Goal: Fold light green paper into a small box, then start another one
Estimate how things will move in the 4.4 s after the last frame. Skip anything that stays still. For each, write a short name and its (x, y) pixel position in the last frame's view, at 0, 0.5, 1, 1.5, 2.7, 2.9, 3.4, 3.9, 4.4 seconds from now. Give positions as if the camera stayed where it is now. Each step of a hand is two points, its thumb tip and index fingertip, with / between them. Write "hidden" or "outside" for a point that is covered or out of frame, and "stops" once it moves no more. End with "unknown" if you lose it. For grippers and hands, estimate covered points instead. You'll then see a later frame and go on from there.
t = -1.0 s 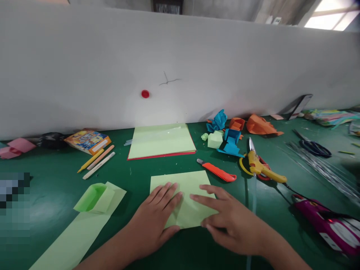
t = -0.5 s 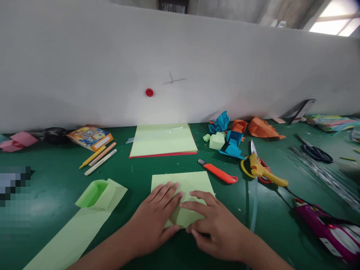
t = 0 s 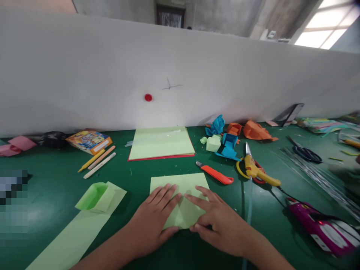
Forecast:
left hand: (178, 228)/(184, 197) (177, 228)/(183, 198) (177, 230)/(183, 198) (179, 230)/(182, 197) (179, 230)/(182, 198) (178, 229)/(182, 198) (173, 231)/(182, 199) (156, 235)/(179, 201) (157, 231)/(169, 192)
right hand: (197, 229)/(198, 238) (193, 235)/(187, 236) (205, 228)/(211, 240) (221, 222)/(222, 232) (199, 224)/(201, 213) (200, 224)/(201, 212) (200, 224)/(202, 211) (206, 222)/(201, 209) (207, 213)/(197, 187)

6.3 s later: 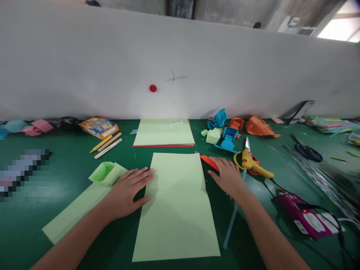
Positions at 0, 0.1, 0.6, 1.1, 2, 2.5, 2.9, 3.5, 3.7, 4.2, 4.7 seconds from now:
orange utility knife: (210, 162) (211, 163) (198, 176) (178, 182) (176, 191) stops
left hand: (150, 197)/(156, 174) (149, 196)/(156, 176) (150, 197)/(156, 178) (151, 198)/(156, 175) (152, 198)/(159, 180) stops
right hand: (212, 169)/(209, 158) (215, 168)/(210, 158) (205, 173)/(196, 172) (183, 191)/(176, 180) (179, 195)/(175, 188) (178, 194)/(175, 189) (180, 196)/(172, 189) stops

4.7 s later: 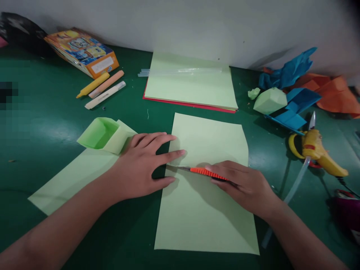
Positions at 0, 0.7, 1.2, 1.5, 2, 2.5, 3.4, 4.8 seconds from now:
orange utility knife: (206, 173) (208, 173) (209, 173) (210, 172) (211, 172) (213, 172) (216, 172) (219, 170)
right hand: (215, 180)/(201, 168) (218, 179)/(205, 169) (220, 179)/(207, 167) (222, 178)/(208, 166) (223, 178)/(207, 166) (224, 178)/(209, 166) (227, 178)/(212, 165) (230, 176)/(216, 166)

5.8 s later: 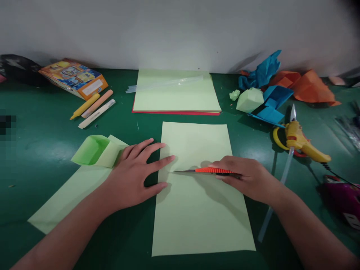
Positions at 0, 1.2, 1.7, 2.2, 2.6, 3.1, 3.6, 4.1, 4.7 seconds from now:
orange utility knife: (210, 171) (213, 170) (214, 169) (215, 169) (216, 169) (217, 169) (219, 169) (222, 168) (225, 167)
right hand: (220, 175)/(206, 166) (223, 174)/(208, 163) (224, 174)/(209, 163) (224, 173)/(208, 163) (226, 173)/(210, 163) (228, 173)/(212, 163) (230, 173)/(215, 163) (231, 173)/(216, 163) (234, 172)/(218, 162)

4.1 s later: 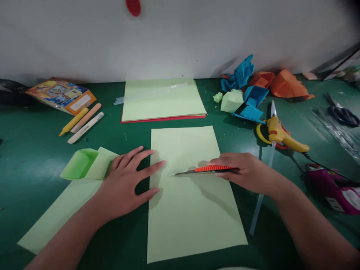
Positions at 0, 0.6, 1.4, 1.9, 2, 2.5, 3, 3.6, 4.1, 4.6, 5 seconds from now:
orange utility knife: (209, 169) (211, 168) (217, 167) (219, 167) (219, 167) (224, 166) (227, 166) (230, 167) (233, 167) (235, 167) (238, 165)
right hand: (218, 173)/(203, 164) (221, 172)/(205, 164) (225, 171)/(210, 162) (226, 170)/(211, 162) (227, 170)/(212, 161) (230, 171)/(217, 161) (234, 172)/(221, 163) (238, 173)/(224, 163) (240, 172)/(228, 164) (243, 171)/(229, 162) (245, 171)/(233, 162)

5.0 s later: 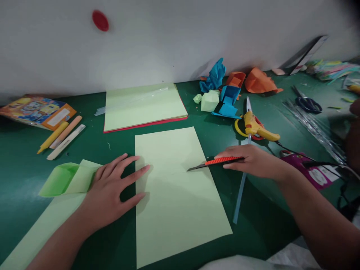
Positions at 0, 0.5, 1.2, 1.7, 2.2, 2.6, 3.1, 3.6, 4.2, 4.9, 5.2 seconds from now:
light green paper sheet: (174, 187) (173, 187) (173, 187) (173, 187) (172, 186) (172, 186) (177, 219) (176, 223) (177, 220) stops
orange utility knife: (218, 161) (222, 161) (227, 161) (232, 159) (238, 160) (242, 159) (259, 169) (253, 166) (240, 141) (220, 135) (220, 135)
left hand: (141, 190)/(148, 168) (141, 189)/(149, 168) (141, 189)/(148, 167) (141, 189)/(148, 167) (140, 187)/(148, 166) (140, 187)/(148, 167) (141, 193)/(148, 167) (142, 195)/(147, 167) (142, 194)/(147, 168) (136, 183)/(143, 166) (137, 182)/(141, 165)
right hand: (224, 167)/(214, 159) (228, 166)/(217, 158) (233, 165)/(223, 157) (239, 164)/(228, 157) (245, 163)/(234, 156) (250, 164)/(238, 156) (262, 176)/(254, 169) (263, 174)/(249, 161) (245, 154)/(238, 137) (224, 140)/(221, 124) (224, 143)/(223, 121)

